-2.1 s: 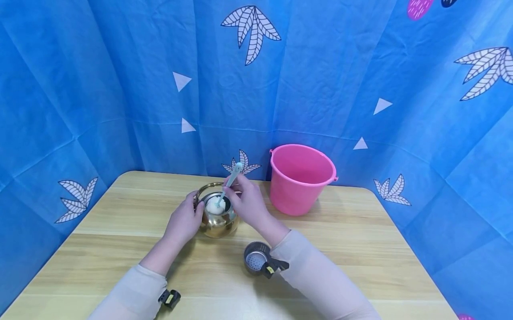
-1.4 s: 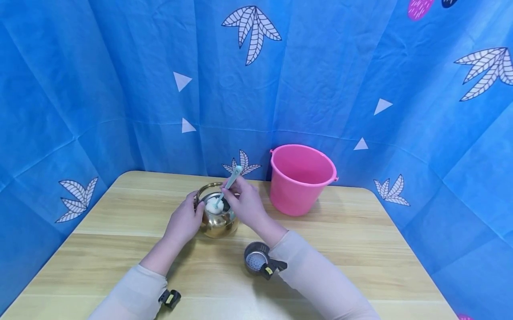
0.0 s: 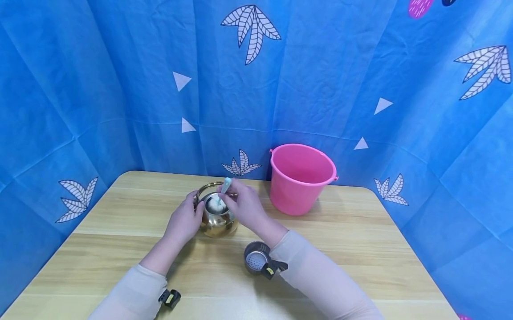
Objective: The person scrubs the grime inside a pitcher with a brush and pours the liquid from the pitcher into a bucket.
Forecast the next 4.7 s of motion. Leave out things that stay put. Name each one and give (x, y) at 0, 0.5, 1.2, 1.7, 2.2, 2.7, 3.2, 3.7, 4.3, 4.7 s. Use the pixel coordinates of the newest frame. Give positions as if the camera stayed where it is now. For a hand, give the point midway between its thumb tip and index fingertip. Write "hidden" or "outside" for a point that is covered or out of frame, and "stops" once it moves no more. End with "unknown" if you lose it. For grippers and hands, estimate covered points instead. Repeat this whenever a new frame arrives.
mint-green brush with white head: (222, 193) (217, 196) (212, 196) (210, 191) (210, 187) (208, 184) (209, 183) (212, 181) (216, 180) (218, 180)
right hand: (215, 192) (211, 198) (206, 198) (203, 195) (203, 190) (200, 188) (201, 187) (203, 185) (207, 182) (209, 181)

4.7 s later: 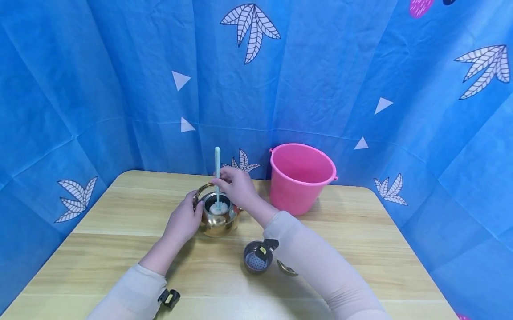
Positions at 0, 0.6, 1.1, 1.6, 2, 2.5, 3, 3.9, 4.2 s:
mint-green brush with white head: (217, 180) (221, 179) (224, 180) (226, 181) (227, 182) (228, 182) (228, 185) (223, 189) (220, 191)
right hand: (208, 180) (212, 179) (216, 179) (218, 179) (221, 179) (221, 179) (220, 183) (216, 190) (213, 192)

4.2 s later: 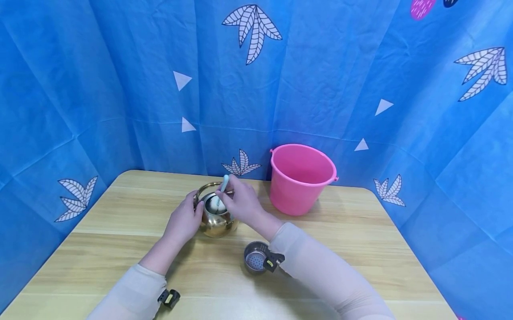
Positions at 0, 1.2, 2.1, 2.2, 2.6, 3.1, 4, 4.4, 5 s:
mint-green brush with white head: (221, 191) (210, 195) (205, 192) (205, 191) (206, 188) (208, 185) (213, 182) (215, 179) (219, 179)
right hand: (214, 192) (203, 196) (199, 196) (200, 195) (200, 192) (201, 187) (205, 182) (207, 180) (212, 177)

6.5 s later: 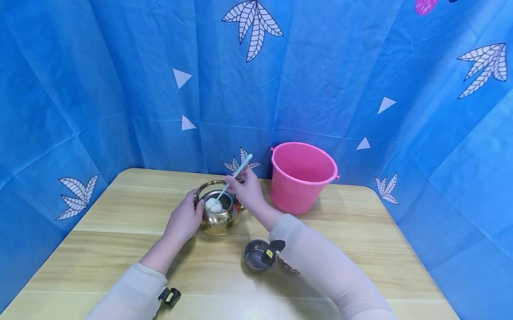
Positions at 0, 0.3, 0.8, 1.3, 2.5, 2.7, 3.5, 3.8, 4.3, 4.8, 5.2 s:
mint-green brush with white head: (230, 181) (231, 182) (232, 183) (229, 186) (217, 193) (215, 194) (207, 192) (206, 191) (204, 190) (205, 187) (209, 183)
right hand: (226, 176) (227, 177) (225, 180) (222, 184) (211, 192) (209, 194) (201, 193) (199, 192) (197, 193) (198, 189) (200, 186)

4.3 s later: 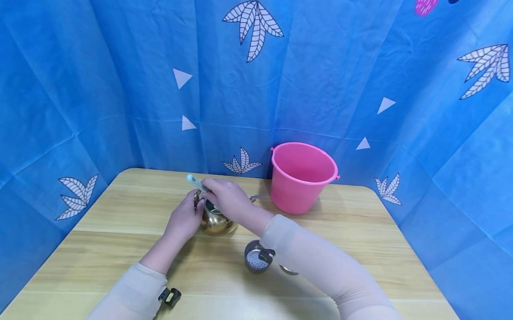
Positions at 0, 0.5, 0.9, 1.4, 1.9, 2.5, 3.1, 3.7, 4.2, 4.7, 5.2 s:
mint-green brush with white head: (204, 190) (205, 188) (209, 183) (214, 179) (217, 178) (222, 177) (226, 178) (228, 179) stops
right hand: (197, 193) (198, 190) (200, 186) (205, 181) (209, 177) (214, 176) (220, 174) (223, 175) (225, 175) (224, 176) (224, 179)

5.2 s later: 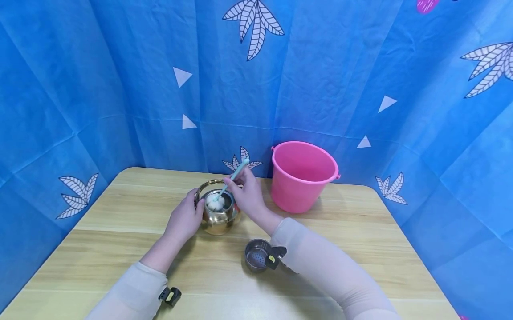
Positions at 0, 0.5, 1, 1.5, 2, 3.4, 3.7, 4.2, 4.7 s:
mint-green brush with white head: (229, 182) (228, 184) (221, 191) (215, 196) (209, 198) (200, 188) (201, 185) (203, 183) (209, 178)
right hand: (224, 178) (222, 183) (213, 191) (209, 196) (204, 198) (195, 192) (195, 189) (195, 185) (200, 179)

